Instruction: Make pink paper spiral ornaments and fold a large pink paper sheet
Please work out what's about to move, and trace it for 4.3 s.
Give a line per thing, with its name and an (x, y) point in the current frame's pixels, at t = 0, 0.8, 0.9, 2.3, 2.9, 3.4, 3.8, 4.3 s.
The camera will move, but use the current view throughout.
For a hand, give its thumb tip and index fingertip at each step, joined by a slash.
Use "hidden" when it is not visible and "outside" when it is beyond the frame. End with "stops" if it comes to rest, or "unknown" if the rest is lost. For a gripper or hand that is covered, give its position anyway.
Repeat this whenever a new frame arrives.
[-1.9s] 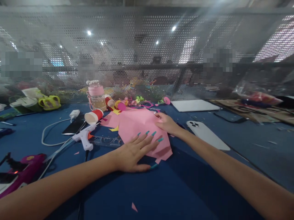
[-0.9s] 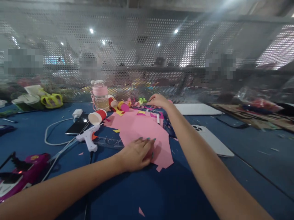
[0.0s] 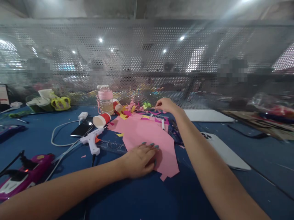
dark blue scissors: (175, 133) (175, 133) (175, 133) hidden (182, 130) (165, 129) (175, 128) (170, 135)
left hand: (153, 164)/(159, 152) (153, 164)/(160, 153) (153, 164)/(160, 153) (144, 126)/(145, 129) (143, 129)/(144, 132) (134, 123)/(135, 127) (134, 122)/(135, 125) (133, 119)/(134, 123)
right hand: (155, 108)/(155, 110) (161, 96)/(162, 98) (159, 98)/(160, 100) unknown

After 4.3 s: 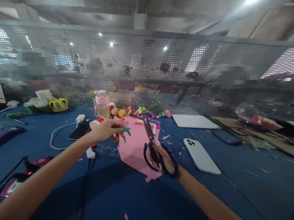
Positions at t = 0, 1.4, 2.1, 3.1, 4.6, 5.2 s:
large pink paper sheet: (138, 147) (138, 147) (138, 147) (138, 147) (138, 147) (141, 140)
dark blue scissors: (154, 149) (151, 155) (151, 154) (146, 160) (177, 149) (177, 149)
left hand: (126, 131)/(127, 134) (133, 142)/(130, 149) (133, 142)/(131, 150) (131, 141)/(130, 145) (137, 137)/(134, 138) (133, 153)/(136, 145)
right hand: (152, 142)/(150, 155) (146, 150)/(146, 157) (147, 149)/(147, 158) (136, 146)/(142, 163) (134, 156)/(136, 161) (157, 152)/(156, 157)

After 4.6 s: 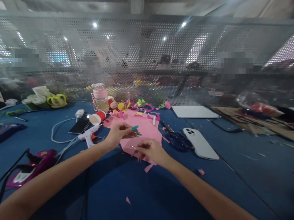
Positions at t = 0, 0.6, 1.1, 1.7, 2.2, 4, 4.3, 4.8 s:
large pink paper sheet: (142, 133) (139, 131) (127, 105) (130, 104) (151, 136) (155, 132) (151, 176) (152, 186)
thin wire stick: hidden hidden hidden hidden hidden hidden (158, 121) (138, 136)
left hand: (135, 128)/(132, 129) (132, 144)/(135, 136) (117, 117)/(117, 115) (120, 118)/(120, 118) (132, 153)/(141, 133) (130, 128)/(129, 123) (127, 142)/(132, 132) (136, 144)/(139, 142)
right hand: (132, 146)/(135, 151) (154, 140)/(154, 145) (149, 145)/(148, 147) (155, 148)/(156, 151) (170, 116)/(168, 120) (199, 107)/(194, 112) (162, 124)/(161, 124) (146, 135)/(143, 136)

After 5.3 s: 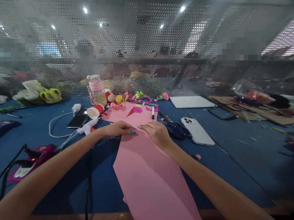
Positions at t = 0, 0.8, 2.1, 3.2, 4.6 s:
large pink paper sheet: (151, 176) (144, 170) (140, 169) (140, 168) (142, 172)
left hand: (135, 133)/(136, 134) (132, 130)/(135, 131) (133, 132)/(136, 133) (136, 126)/(124, 130) (134, 133)/(136, 131)
right hand: (143, 128)/(139, 127) (143, 123)/(144, 131) (137, 129)/(142, 137) (140, 128)/(141, 133) (139, 127)/(139, 134)

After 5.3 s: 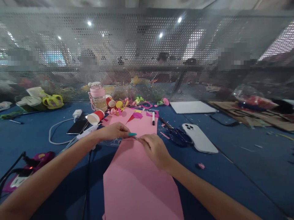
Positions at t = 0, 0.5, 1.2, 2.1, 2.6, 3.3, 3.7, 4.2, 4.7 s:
large pink paper sheet: (140, 182) (140, 183) (139, 184) (141, 190) (141, 192) (143, 193) (142, 193) (141, 194) (140, 195)
thin wire stick: (136, 139) (135, 139) (137, 139) (136, 140) (137, 141) (137, 142) (137, 142) (136, 144) (135, 146)
left hand: (133, 136)/(124, 139) (137, 135)/(123, 139) (134, 140)/(132, 142) (130, 144)/(135, 139) (131, 146)/(136, 139) (131, 146)/(138, 140) (130, 146)/(138, 142) (126, 147)/(135, 144) (127, 151)/(134, 147)
right hand: (140, 138)/(139, 143) (140, 140)/(139, 144) (141, 138)/(139, 143) (140, 141)/(140, 145) (140, 142)/(140, 147) (141, 140)/(140, 145) (141, 141)/(141, 147) (138, 143)/(139, 148) (139, 144)/(137, 148)

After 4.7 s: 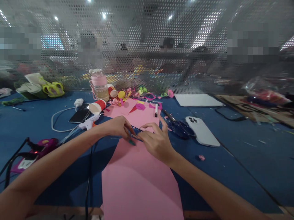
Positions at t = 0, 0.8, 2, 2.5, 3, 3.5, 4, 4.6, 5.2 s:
large pink paper sheet: (140, 180) (140, 177) (139, 178) (142, 176) (147, 175) (146, 174) (146, 173) (147, 171) (146, 171)
thin wire stick: (136, 136) (137, 132) (136, 134) (139, 129) (140, 127) (140, 127) (140, 125) (138, 127) (141, 128)
left hand: (128, 140)/(134, 137) (128, 135)/(137, 134) (126, 143)/(137, 134) (133, 136)/(140, 126) (136, 134)/(139, 126) (137, 126)/(138, 124) unknown
right hand: (140, 134)/(138, 138) (142, 132)/(141, 138) (139, 135)/(137, 137) (143, 129)/(142, 133) (144, 126)/(142, 130) (143, 126)/(142, 129) stops

